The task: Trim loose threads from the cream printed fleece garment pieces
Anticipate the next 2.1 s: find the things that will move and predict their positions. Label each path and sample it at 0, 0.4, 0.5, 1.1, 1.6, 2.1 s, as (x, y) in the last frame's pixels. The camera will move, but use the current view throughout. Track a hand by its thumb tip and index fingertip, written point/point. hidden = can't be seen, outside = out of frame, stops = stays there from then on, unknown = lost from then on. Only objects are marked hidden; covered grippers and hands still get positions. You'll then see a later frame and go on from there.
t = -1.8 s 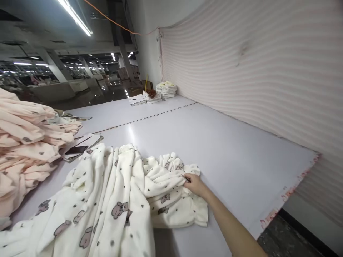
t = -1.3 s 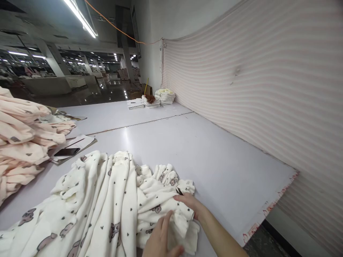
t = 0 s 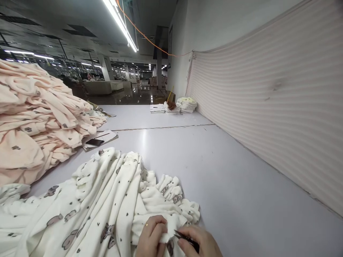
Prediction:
black thread snips: (188, 240) (187, 236) (183, 234) (177, 235) (180, 236) (186, 233)
cream printed fleece garment piece: (163, 227) (164, 226) (165, 231) (163, 236) (167, 242) (162, 256)
left hand: (158, 239)/(166, 234) (162, 235)/(165, 233) (169, 235)/(166, 235) (169, 238)/(170, 231) (173, 233)/(169, 239) (157, 241)/(161, 233)
right hand: (180, 243)/(176, 238) (176, 241)/(176, 224) (176, 235)/(176, 226) (169, 229)/(168, 232) (172, 238)/(168, 240) (185, 236)/(182, 226)

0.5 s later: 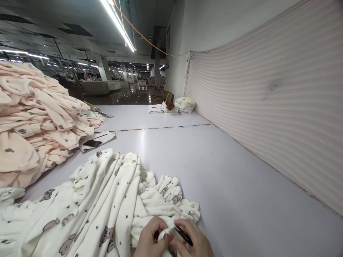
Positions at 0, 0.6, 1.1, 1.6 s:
cream printed fleece garment piece: (165, 232) (163, 237) (167, 243) outside
left hand: (169, 236)/(166, 236) (169, 239)/(170, 232) (173, 234)/(169, 240) (157, 243)/(161, 234)
right hand: (176, 235)/(176, 227) (169, 229)/(169, 233) (173, 238)/(169, 241) (185, 235)/(182, 226)

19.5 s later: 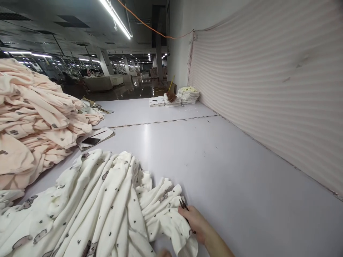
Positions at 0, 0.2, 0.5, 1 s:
black thread snips: (184, 206) (186, 208) (194, 232) (190, 238)
cream printed fleece garment piece: (174, 227) (174, 229) (171, 229) (169, 237)
right hand: (178, 206)/(177, 210) (178, 208)/(177, 210) (186, 235)/(183, 222) (183, 239)/(178, 232)

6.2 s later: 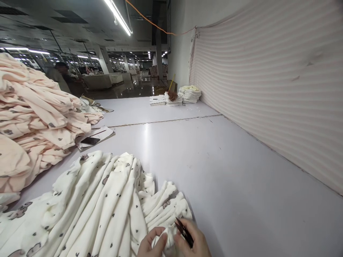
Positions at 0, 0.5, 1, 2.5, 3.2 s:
black thread snips: (184, 232) (184, 239) (191, 212) (191, 233) (182, 229)
cream printed fleece garment piece: (176, 211) (176, 211) (174, 211) (173, 219) (168, 230)
right hand: (175, 233)/(174, 227) (175, 239)/(170, 236) (186, 210)/(186, 213) (185, 233)/(179, 235) (176, 230)/(172, 223)

